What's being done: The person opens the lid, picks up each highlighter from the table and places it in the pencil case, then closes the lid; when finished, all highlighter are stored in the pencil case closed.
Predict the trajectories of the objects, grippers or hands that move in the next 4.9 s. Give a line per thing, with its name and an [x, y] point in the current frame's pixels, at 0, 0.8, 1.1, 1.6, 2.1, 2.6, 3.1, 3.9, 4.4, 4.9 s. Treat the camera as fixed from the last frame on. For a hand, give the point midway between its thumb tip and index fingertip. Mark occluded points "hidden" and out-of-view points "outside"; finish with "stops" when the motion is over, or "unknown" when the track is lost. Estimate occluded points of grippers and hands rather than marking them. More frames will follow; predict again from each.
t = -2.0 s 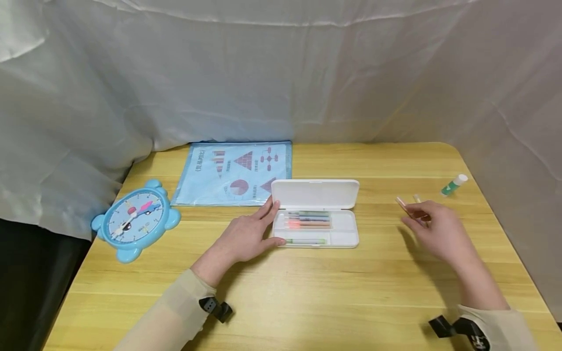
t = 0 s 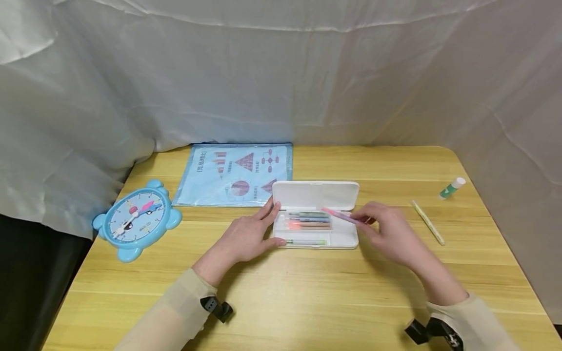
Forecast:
pink-purple highlighter: [345, 217] [304, 236] stops
yellow highlighter: [428, 222] [428, 222] [428, 222] [428, 222] [428, 222] [428, 222] [429, 222] [434, 227] [426, 225] [396, 213]
right hand: [355, 222] [315, 237] [315, 238] [330, 230] [373, 218] [412, 219] [425, 226] [434, 234] [432, 232] [403, 220]

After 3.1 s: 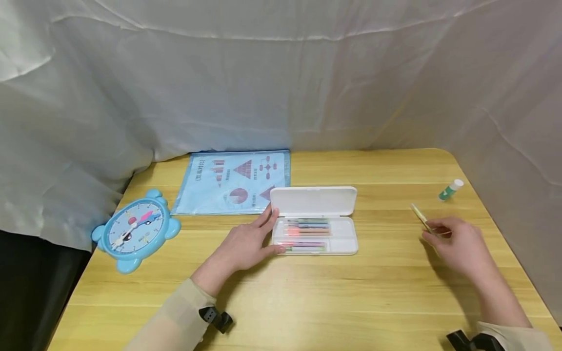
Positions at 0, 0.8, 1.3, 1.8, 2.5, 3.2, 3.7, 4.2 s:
yellow highlighter: [428, 225] [433, 230] [425, 228] [394, 217] [317, 229] [303, 238] stops
right hand: [424, 229] [434, 236] [431, 235] [402, 223] [332, 231] [315, 239] stops

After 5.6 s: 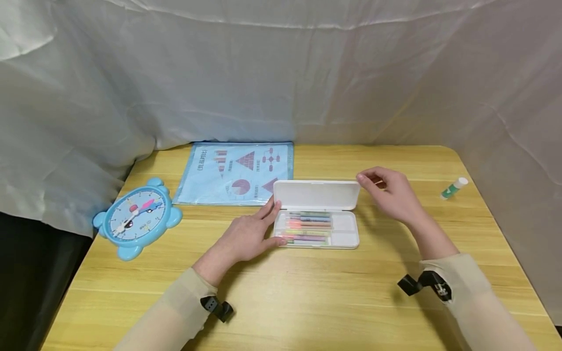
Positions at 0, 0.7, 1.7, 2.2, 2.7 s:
white pencil case with hinged lid: [317, 214] [317, 214] [317, 215] [316, 220] [316, 226]
right hand: [359, 177] [359, 181] [355, 191] [357, 200] [356, 211]

